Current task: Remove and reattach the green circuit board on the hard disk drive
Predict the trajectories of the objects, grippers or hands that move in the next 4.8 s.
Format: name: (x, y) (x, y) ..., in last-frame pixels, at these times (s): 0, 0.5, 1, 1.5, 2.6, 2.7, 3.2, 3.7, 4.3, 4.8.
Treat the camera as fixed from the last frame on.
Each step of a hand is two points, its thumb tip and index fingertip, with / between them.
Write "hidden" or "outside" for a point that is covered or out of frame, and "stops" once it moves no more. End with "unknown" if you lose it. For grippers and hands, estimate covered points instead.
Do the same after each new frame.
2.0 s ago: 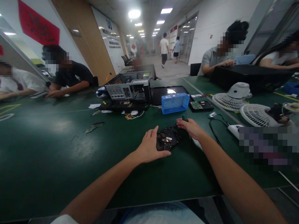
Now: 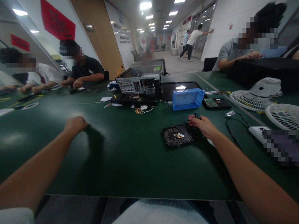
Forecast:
black hard disk drive: (178, 136) (178, 136) (178, 136) (178, 136) (178, 136) (178, 136) (178, 136) (180, 137) (175, 131) (176, 129)
green circuit board: (88, 126) (100, 121) (113, 115) (125, 117) (155, 122) (153, 122) (181, 125) (189, 121) (190, 125) (188, 128)
right hand: (189, 119)/(189, 117) (190, 118)/(189, 117) (190, 118)/(190, 117) (190, 118)/(190, 117) (187, 122)/(185, 120) (189, 118)/(189, 117) (188, 119)/(186, 118) (194, 115)/(197, 116) (193, 115)/(197, 117) (189, 118)/(192, 119)

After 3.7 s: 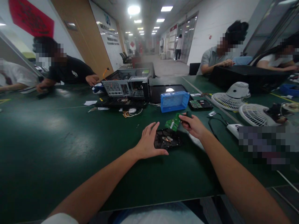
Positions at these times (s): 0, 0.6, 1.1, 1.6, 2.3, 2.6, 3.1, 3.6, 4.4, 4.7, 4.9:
black hard disk drive: (167, 139) (163, 133) stops
green circuit board: (174, 123) (175, 126) (173, 129) stops
screwdriver with dark green handle: (186, 117) (189, 118) (185, 120) (184, 120) (183, 121) (182, 121) (180, 122) stops
left hand: (168, 154)/(160, 122) (161, 142)/(159, 122) (175, 147)/(176, 139) (179, 153)/(177, 150) (178, 149)/(179, 140) (177, 149)/(176, 136) stops
right hand: (179, 117)/(182, 117) (179, 117)/(182, 118) (175, 120)/(179, 120) (174, 121)/(177, 121) (174, 124)/(174, 121) (174, 124)/(174, 120) (173, 125)/(174, 122) (173, 126)/(173, 123) stops

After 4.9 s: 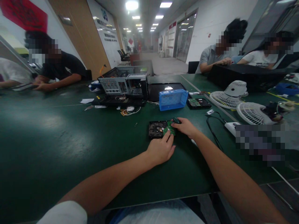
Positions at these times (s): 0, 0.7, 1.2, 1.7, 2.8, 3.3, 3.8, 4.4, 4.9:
left hand: (174, 146)/(173, 134) (173, 145)/(172, 132) (176, 149)/(175, 137) (177, 152)/(177, 138) (174, 148)/(172, 133) (174, 148)/(171, 133) (174, 148)/(172, 133) (171, 144)/(169, 130) (149, 119)/(149, 118)

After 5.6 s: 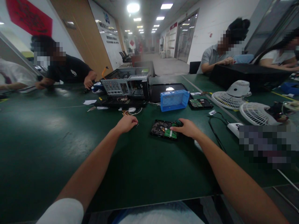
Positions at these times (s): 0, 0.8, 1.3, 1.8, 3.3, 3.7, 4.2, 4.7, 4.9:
left hand: (137, 123)/(138, 123) (137, 123)/(138, 123) (137, 118)/(137, 119) (149, 124)/(150, 123) (165, 131)/(167, 131) (164, 130)/(166, 130) (166, 133)/(168, 132) (167, 135)/(167, 132) (167, 135)/(167, 132)

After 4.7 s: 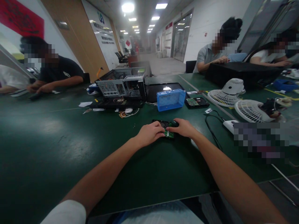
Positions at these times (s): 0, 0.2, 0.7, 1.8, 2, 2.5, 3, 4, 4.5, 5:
screwdriver with dark green handle: (176, 124) (176, 124) (177, 124) (183, 116) (183, 116) (184, 115) (193, 115) (177, 106) (180, 110) (175, 110)
left hand: (164, 134)/(164, 132) (164, 135)/(164, 132) (163, 137)/(164, 132) (169, 141)/(168, 134) (170, 143)/(171, 133) (169, 142)/(171, 134) (169, 142)/(171, 134) (168, 142)/(171, 134) (167, 140)/(170, 134) (164, 137)/(168, 132)
right hand: (167, 128)/(172, 124) (167, 128)/(172, 125) (168, 128)/(174, 125) (179, 117)/(180, 115) (178, 117)/(179, 118) (179, 114)/(180, 115) (188, 111)/(190, 113) (178, 95)/(174, 100) (180, 104)/(178, 106) (171, 114)/(178, 101)

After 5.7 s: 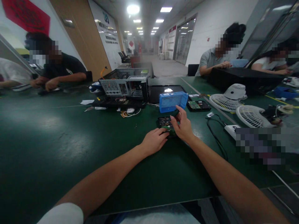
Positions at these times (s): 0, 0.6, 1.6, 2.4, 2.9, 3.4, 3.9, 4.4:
left hand: (166, 139)/(169, 134) (165, 138)/(168, 133) (164, 135)/(165, 128) (165, 137)/(167, 130) (168, 141)/(171, 134) stops

